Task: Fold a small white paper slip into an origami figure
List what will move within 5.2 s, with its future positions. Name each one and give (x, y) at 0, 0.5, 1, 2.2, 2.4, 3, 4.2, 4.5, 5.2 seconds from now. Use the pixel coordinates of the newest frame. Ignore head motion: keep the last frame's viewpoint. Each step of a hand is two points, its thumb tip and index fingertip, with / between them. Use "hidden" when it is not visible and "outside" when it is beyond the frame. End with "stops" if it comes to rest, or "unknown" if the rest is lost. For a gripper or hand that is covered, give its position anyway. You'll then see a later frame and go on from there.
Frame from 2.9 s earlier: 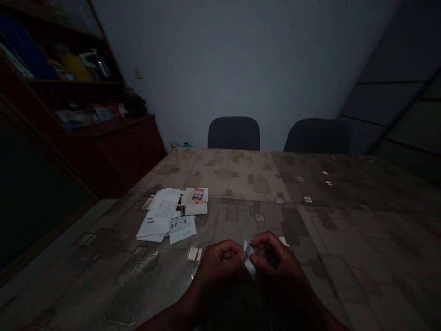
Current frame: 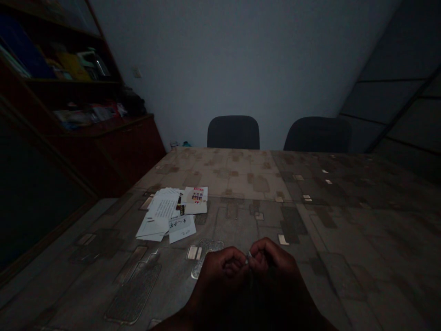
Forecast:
small folded white paper slip: (248, 259) (251, 269) (249, 265) (248, 255) stops
left hand: (251, 265)/(246, 273) (249, 273)/(247, 276) (254, 267)/(244, 269) (247, 261)/(245, 266) (245, 260)/(246, 263) (246, 259)/(244, 262) (248, 258)/(243, 265) (249, 258)/(242, 265) (239, 259)/(245, 259)
right hand: (252, 258)/(252, 261) (253, 255)/(255, 265) (247, 258)/(253, 262) (251, 260)/(250, 262) (252, 258)/(250, 262) (254, 257)/(257, 262) (251, 260)/(251, 255) (251, 255)/(251, 259) (257, 259)/(256, 272)

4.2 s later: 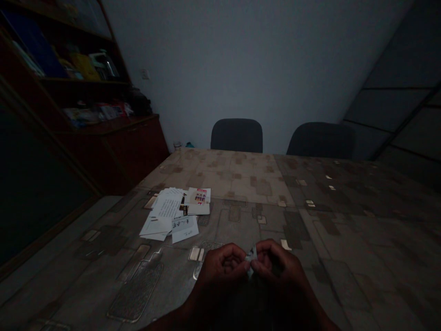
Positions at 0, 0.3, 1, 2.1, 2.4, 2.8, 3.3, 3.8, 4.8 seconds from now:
left hand: (251, 262)/(246, 269) (253, 261)/(245, 268) (242, 262)/(248, 262) (244, 257)/(251, 255) (245, 259)/(251, 257) (249, 261)/(252, 257) (251, 265)/(254, 259) (248, 262)/(249, 254) (249, 254)/(246, 263)
right hand: (254, 263)/(254, 258) (254, 259)/(254, 262) (261, 263)/(259, 276) (258, 261)/(250, 260) (255, 263)/(248, 264) (256, 265)/(249, 264) (259, 258)/(253, 267) (255, 260)/(257, 264) (255, 254)/(256, 268)

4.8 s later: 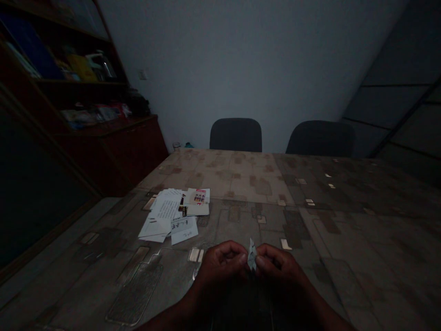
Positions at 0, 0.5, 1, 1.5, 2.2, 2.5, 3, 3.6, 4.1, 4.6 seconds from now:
left hand: (248, 255)/(246, 264) (248, 251)/(244, 261) (248, 251)/(243, 261) (248, 253)/(247, 263) (252, 259)/(243, 269) (252, 257)/(241, 265) (252, 257)/(247, 254) (250, 260)/(246, 255) (247, 263)/(246, 267) (248, 265)/(246, 269)
right hand: (254, 255)/(256, 269) (258, 249)/(256, 262) (255, 255)/(253, 260) (252, 262)/(251, 262) (251, 258)/(254, 268) (252, 254)/(254, 266) (252, 255)/(254, 272) (248, 261)/(248, 269) (248, 268)/(253, 269) (252, 266)/(254, 269)

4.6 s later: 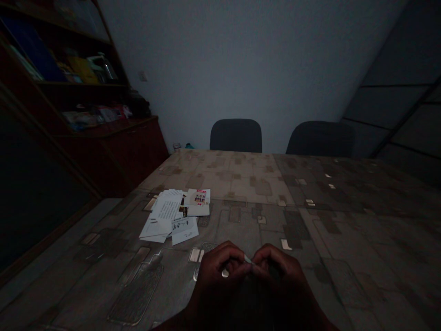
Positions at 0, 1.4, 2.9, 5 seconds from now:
small folded white paper slip: (248, 260) (245, 262) (255, 253) (253, 243)
left hand: (248, 265)/(246, 269) (247, 252)/(245, 259) (256, 252)/(250, 254) (251, 242)/(245, 244)
right hand: (252, 266)/(254, 269) (254, 254)/(256, 268) (257, 253)/(256, 257) unknown

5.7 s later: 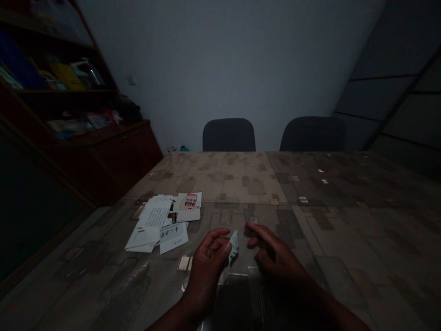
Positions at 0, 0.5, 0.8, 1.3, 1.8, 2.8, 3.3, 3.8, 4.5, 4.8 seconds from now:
small folded white paper slip: (234, 247) (230, 243) (236, 246) (241, 254) (246, 259) (247, 261) (245, 254) (248, 254) (246, 260) (245, 256)
left hand: (231, 242)/(227, 235) (227, 237)/(223, 234) (235, 244)/(229, 244) (240, 253)/(235, 249) (245, 255)/(241, 253) (251, 273)/(250, 255) (247, 263)/(245, 257) (249, 266)/(253, 262) (242, 260)/(252, 256) (248, 264)/(250, 263)
right hand: (257, 249)/(248, 232) (297, 237)/(291, 220) (259, 253)/(254, 261) (245, 259)/(243, 253) (249, 252)/(246, 253) (254, 272)/(249, 283) (248, 266)/(250, 256) (248, 262)/(253, 264) (250, 257)/(251, 266) (250, 259)/(251, 267)

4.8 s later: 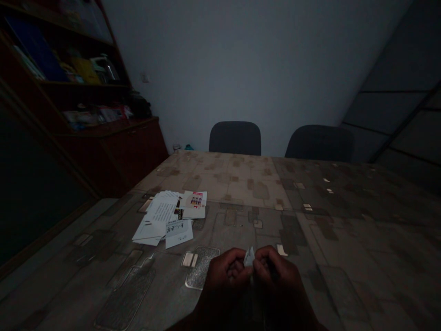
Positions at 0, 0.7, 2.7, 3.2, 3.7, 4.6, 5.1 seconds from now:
small folded white paper slip: (249, 257) (253, 265) (253, 259) (255, 261) (246, 249) (257, 266) (257, 265)
left hand: (252, 266)/(253, 265) (254, 271)/(254, 279) (254, 274)/(253, 260) (253, 277)/(255, 261) (248, 260)/(244, 248) (254, 269)/(256, 260) (255, 269)/(253, 261)

